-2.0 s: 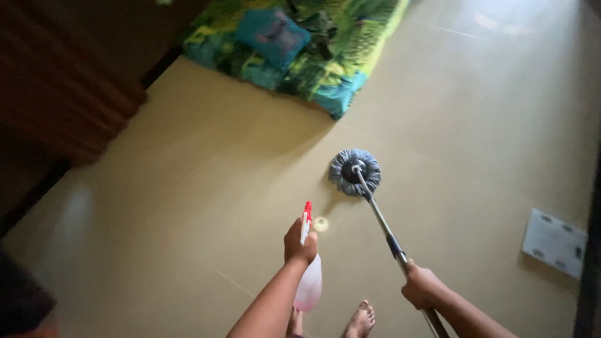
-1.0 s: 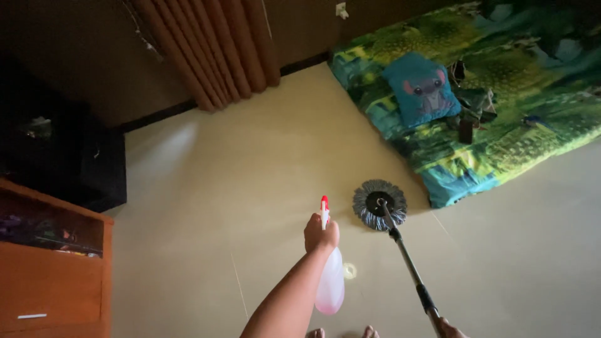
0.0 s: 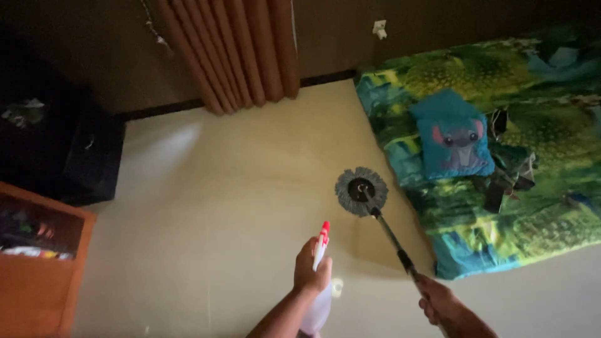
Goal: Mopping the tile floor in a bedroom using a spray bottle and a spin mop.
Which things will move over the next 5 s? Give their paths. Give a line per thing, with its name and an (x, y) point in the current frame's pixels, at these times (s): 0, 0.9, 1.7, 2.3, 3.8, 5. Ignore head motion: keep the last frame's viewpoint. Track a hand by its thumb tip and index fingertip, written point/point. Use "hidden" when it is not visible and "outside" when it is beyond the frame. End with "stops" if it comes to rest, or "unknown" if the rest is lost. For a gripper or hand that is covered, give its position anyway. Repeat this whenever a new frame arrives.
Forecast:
translucent spray bottle with red nozzle: (319, 286) (397, 203) (381, 226) (327, 280) outside (297, 235)
spin mop with gray head and metal handle: (377, 213) (413, 124) (405, 123) (360, 209) outside (340, 177)
left hand: (324, 262)/(324, 247) (394, 177)/(388, 164) (378, 203)/(374, 188) (333, 249)/(334, 232) outside (304, 212)/(300, 199)
right hand: (417, 281)/(422, 298) (440, 167)/(441, 180) (422, 171)/(421, 177) (394, 283)/(389, 294) outside (367, 246)/(372, 235)

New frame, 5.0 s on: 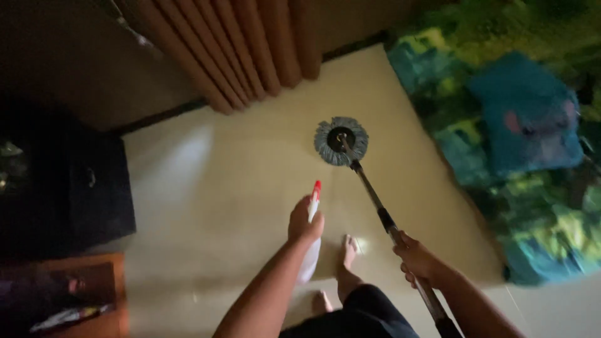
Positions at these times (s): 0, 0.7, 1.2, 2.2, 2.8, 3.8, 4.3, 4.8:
translucent spray bottle with red nozzle: (311, 239) (312, 206) (304, 214) (293, 252) (333, 309) outside outside outside
spin mop with gray head and metal handle: (357, 166) (352, 86) (346, 144) (327, 209) (386, 295) outside outside outside
left hand: (318, 212)/(311, 196) (315, 190)/(313, 171) (310, 189)/(309, 175) (302, 233)/(310, 218) (354, 292)/(367, 278) outside outside outside
right hand: (394, 248)/(397, 232) (358, 136)/(359, 139) (379, 217)/(376, 231) (344, 305)/(342, 295) outside outside outside outside

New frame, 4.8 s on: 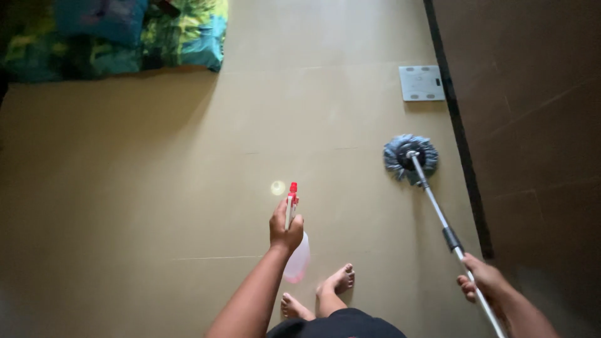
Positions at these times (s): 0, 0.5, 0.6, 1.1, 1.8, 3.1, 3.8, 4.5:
translucent spray bottle with red nozzle: (296, 239) (251, 330) outside outside (119, 310) (49, 286) (73, 292) outside
spin mop with gray head and metal handle: (424, 184) (261, 256) (230, 271) (181, 268) (144, 236) outside (28, 226) (95, 301)
left hand: (296, 216)/(295, 200) (240, 306)/(234, 288) (221, 325)/(214, 310) outside (77, 295)/(84, 294) (37, 282)/(21, 279) (59, 286)/(47, 282) outside
right hand: (467, 259)/(467, 257) (337, 312)/(334, 298) (307, 309)/(307, 300) (252, 278)/(256, 272) (206, 230)/(218, 234) outside/(16, 197) (101, 216)/(110, 222) (165, 288)/(172, 289)

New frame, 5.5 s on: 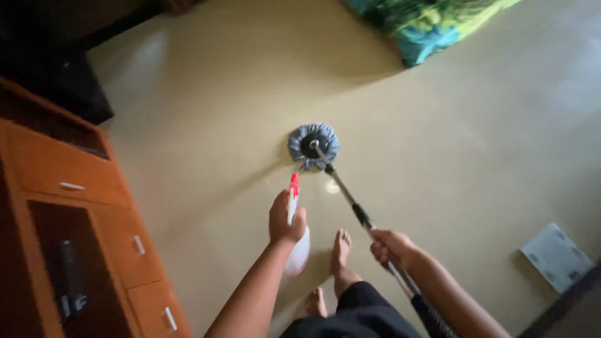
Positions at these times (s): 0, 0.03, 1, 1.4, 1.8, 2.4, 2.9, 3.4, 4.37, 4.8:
translucent spray bottle with red nozzle: (297, 232) (298, 233) (484, 241) (498, 251) (443, 240) (403, 258) (337, 264) (260, 278) (216, 241) (202, 217)
spin mop with gray head and metal handle: (330, 169) (332, 171) (495, 248) (517, 299) (504, 277) (470, 276) (373, 237) (311, 208) (251, 160) (238, 139)
left hand: (300, 208)/(297, 192) (302, 210)/(301, 195) (504, 226)/(515, 215) (516, 243)/(529, 233) (463, 226)/(470, 215) (416, 240)/(424, 225) (347, 242)/(355, 225) (264, 251)/(265, 234) (216, 215)/(218, 198) (197, 191)/(195, 176)
right hand: (375, 229)/(381, 240) (376, 232)/(383, 244) outside outside outside outside outside/(397, 334) (342, 292)/(344, 283) (295, 204)/(301, 217) (287, 178)/(288, 186)

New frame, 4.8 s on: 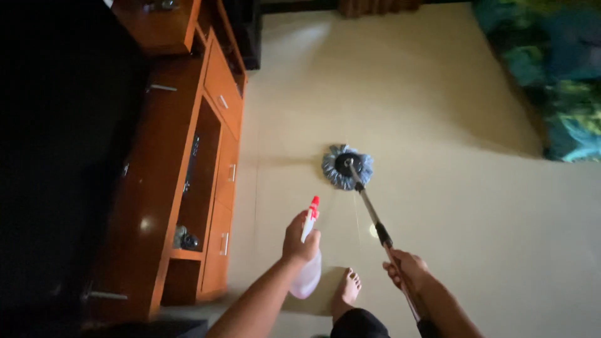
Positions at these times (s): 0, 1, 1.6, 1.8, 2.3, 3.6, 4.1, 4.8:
translucent spray bottle with red nozzle: (308, 255) (325, 159) (324, 112) (330, 96) (334, 105) (320, 119) (319, 114) (316, 95)
spin mop with gray head and metal handle: (360, 187) (363, 93) (363, 30) outside outside (366, 31) (361, 65) outside
left hand: (313, 229)/(315, 213) (328, 130)/(327, 119) (324, 85)/(322, 75) (329, 67)/(328, 58) (334, 71)/(321, 70) (320, 86)/(315, 93) (320, 88)/(314, 78) (317, 78)/(306, 65)
right hand: (392, 248)/(391, 256) (398, 132)/(397, 139) (383, 60)/(386, 64) (386, 34)/(387, 40) outside/(405, 2) (409, 73)/(407, 85) (410, 105)/(407, 122) (338, 20)/(341, 35)

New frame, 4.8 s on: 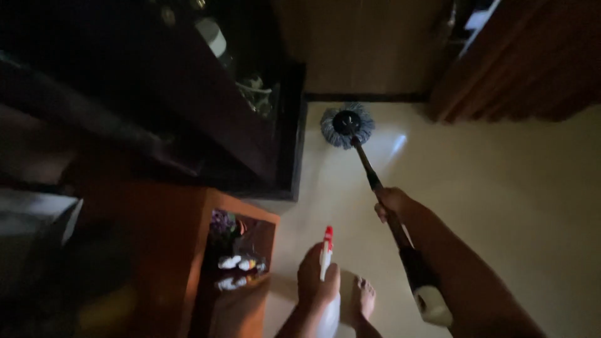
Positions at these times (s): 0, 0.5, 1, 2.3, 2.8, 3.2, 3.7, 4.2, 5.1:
translucent spray bottle with red nozzle: (328, 286) (327, 278) (317, 293) (315, 279) (306, 277) (299, 302) (297, 283) (300, 268) (300, 307)
spin mop with gray head and metal handle: (357, 144) (348, 165) (347, 213) (329, 149) (339, 196) (334, 233) (335, 228) (347, 166) (367, 211)
left hand: (333, 266)/(325, 245) (330, 248)/(324, 230) (322, 258)/(322, 244) (314, 254)/(311, 235) (315, 259)/(312, 240) (307, 270)/(310, 256) (302, 261)/(302, 245) (304, 253)/(306, 236) (317, 287)/(309, 283)
right hand: (376, 188)/(377, 201) (371, 221)/(369, 227) (380, 283)/(376, 292) (343, 178)/(341, 185) (375, 258)/(372, 268) (379, 306)/(383, 323) (382, 300)/(382, 307) (366, 199)/(366, 205) (405, 274)/(404, 287)

